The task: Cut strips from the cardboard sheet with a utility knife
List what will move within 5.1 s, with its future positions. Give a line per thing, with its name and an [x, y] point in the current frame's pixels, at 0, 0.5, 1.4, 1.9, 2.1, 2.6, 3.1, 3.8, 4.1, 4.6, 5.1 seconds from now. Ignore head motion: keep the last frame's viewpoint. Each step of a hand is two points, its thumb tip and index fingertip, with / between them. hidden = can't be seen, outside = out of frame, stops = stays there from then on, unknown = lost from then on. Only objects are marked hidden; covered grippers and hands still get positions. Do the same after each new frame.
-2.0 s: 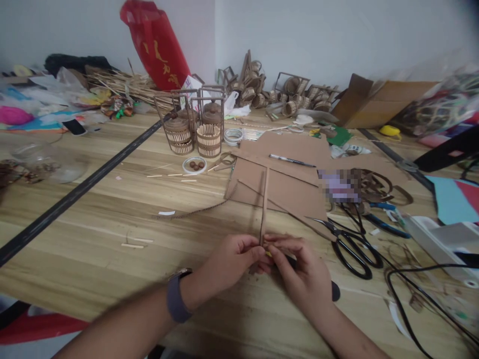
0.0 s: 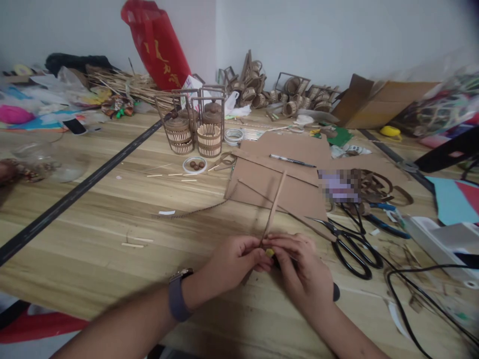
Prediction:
narrow cardboard strip: [266, 229] [266, 230] [266, 234] [263, 234] [264, 238] [264, 240] [265, 244] [268, 250] [264, 248] [265, 248] [261, 247]
right hand: [275, 246]/[267, 245] [268, 248]/[265, 245] [274, 247]/[270, 246] [270, 248]/[269, 248] [278, 245]/[276, 249] [270, 249]/[272, 250] [275, 247]/[280, 253] [281, 242]/[289, 246] [271, 247]/[273, 244] [275, 246]/[281, 255] [273, 243]/[279, 237]

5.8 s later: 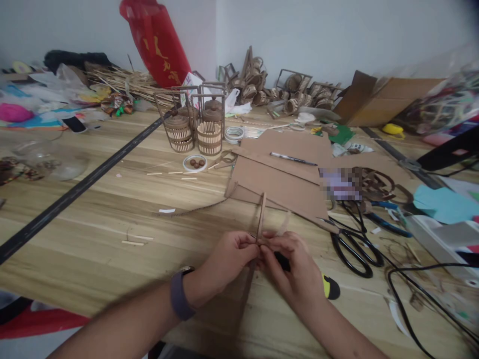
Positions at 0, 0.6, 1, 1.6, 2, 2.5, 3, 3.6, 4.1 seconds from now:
left hand: [267, 249]/[265, 254] [266, 249]/[263, 253] [271, 249]/[265, 253] [260, 248]/[258, 246] [260, 247]/[265, 250] [253, 246]/[254, 250] [258, 250]/[254, 252] [275, 245]/[268, 262] [268, 249]/[267, 261]
right hand: [265, 247]/[266, 246] [271, 239]/[278, 238] [267, 246]/[266, 246] [272, 240]/[282, 238] [278, 239]/[289, 240] [268, 250]/[274, 254] [275, 239]/[287, 239] [271, 246]/[281, 243] [270, 245]/[279, 243]

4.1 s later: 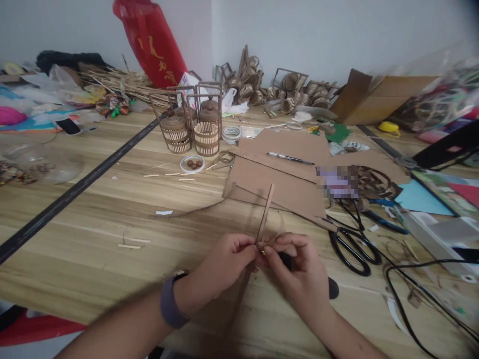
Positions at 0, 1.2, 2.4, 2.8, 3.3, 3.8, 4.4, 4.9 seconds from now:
narrow cardboard strip: [257, 245] [258, 243] [261, 244] [260, 241] [260, 240] [265, 246] [237, 252] [248, 210]
left hand: [266, 250]/[265, 262] [261, 248]/[271, 254] [268, 253]/[275, 258] [273, 247]/[274, 251] [273, 253]/[274, 255] [271, 260]/[274, 268] [261, 250]/[267, 254] [258, 228]/[261, 231]
right hand: [268, 246]/[277, 243] [262, 251]/[258, 253] [275, 241]/[277, 259] [267, 247]/[271, 241] [265, 248]/[262, 239] [277, 241]/[283, 245] [288, 228]/[281, 225] [279, 231]/[279, 228]

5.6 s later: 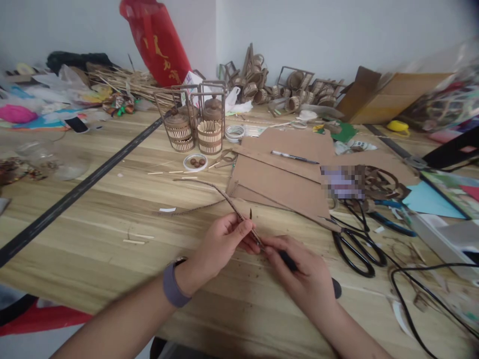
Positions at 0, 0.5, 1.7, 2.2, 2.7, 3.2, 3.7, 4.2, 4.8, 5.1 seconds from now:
narrow cardboard strip: [233, 206] [234, 206] [242, 207] [261, 204] [296, 214] [280, 213] [287, 214] [267, 208] [278, 209] [276, 210]
left hand: [258, 220]/[253, 230] [260, 220]/[253, 233] [266, 228]/[260, 239] [266, 248]/[254, 259] [256, 253]/[256, 265] [261, 255]/[251, 268] [266, 251]/[264, 266] [270, 250]/[263, 260] [266, 244]/[264, 261] [261, 245]/[262, 261]
right hand: [269, 248]/[259, 245] [270, 250]/[259, 250] [268, 254]/[264, 262] [271, 248]/[268, 258] [269, 248]/[266, 258] [278, 249]/[274, 259] [280, 244]/[278, 250] [274, 249]/[268, 249] [273, 248]/[259, 249] [270, 250]/[260, 251]

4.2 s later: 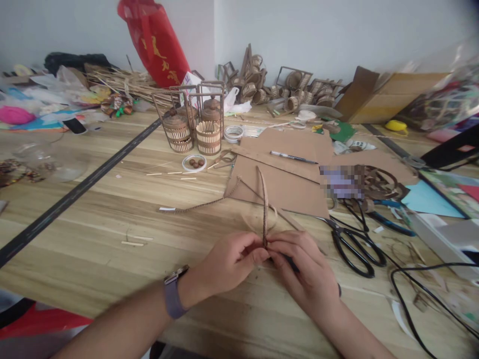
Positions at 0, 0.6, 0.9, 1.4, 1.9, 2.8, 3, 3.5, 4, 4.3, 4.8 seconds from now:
narrow cardboard strip: [266, 208] [277, 210] [275, 210] [267, 210] [273, 210] [268, 211] [267, 211] [266, 211] [263, 211] [266, 213] [271, 217]
left hand: [269, 251]/[263, 261] [265, 245]/[263, 262] [261, 247]/[261, 262] [267, 249]/[266, 262] [271, 246]/[267, 261] [272, 244]/[265, 262] [273, 247]/[267, 266] [270, 247]/[267, 262] [265, 253]/[264, 266] [260, 256]/[262, 268] [258, 255]/[260, 270]

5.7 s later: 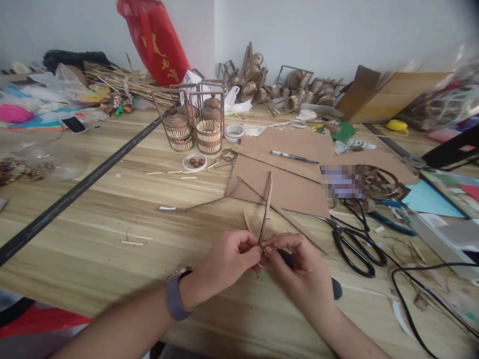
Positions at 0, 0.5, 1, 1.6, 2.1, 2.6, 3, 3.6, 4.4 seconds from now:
left hand: [262, 252]/[262, 259] [261, 252]/[261, 259] [261, 248]/[261, 260] [260, 250]/[260, 263] [261, 250]/[260, 262] [274, 243]/[267, 257] [275, 245]/[269, 252] [266, 253]/[265, 258] [275, 245]/[267, 257]
right hand: [268, 247]/[274, 251] [269, 246]/[276, 249] [268, 251]/[270, 257] [267, 256]/[268, 264] [270, 245]/[280, 249] [275, 242]/[283, 248] [271, 255]/[267, 261] [274, 255]/[269, 265] [270, 252]/[268, 252]

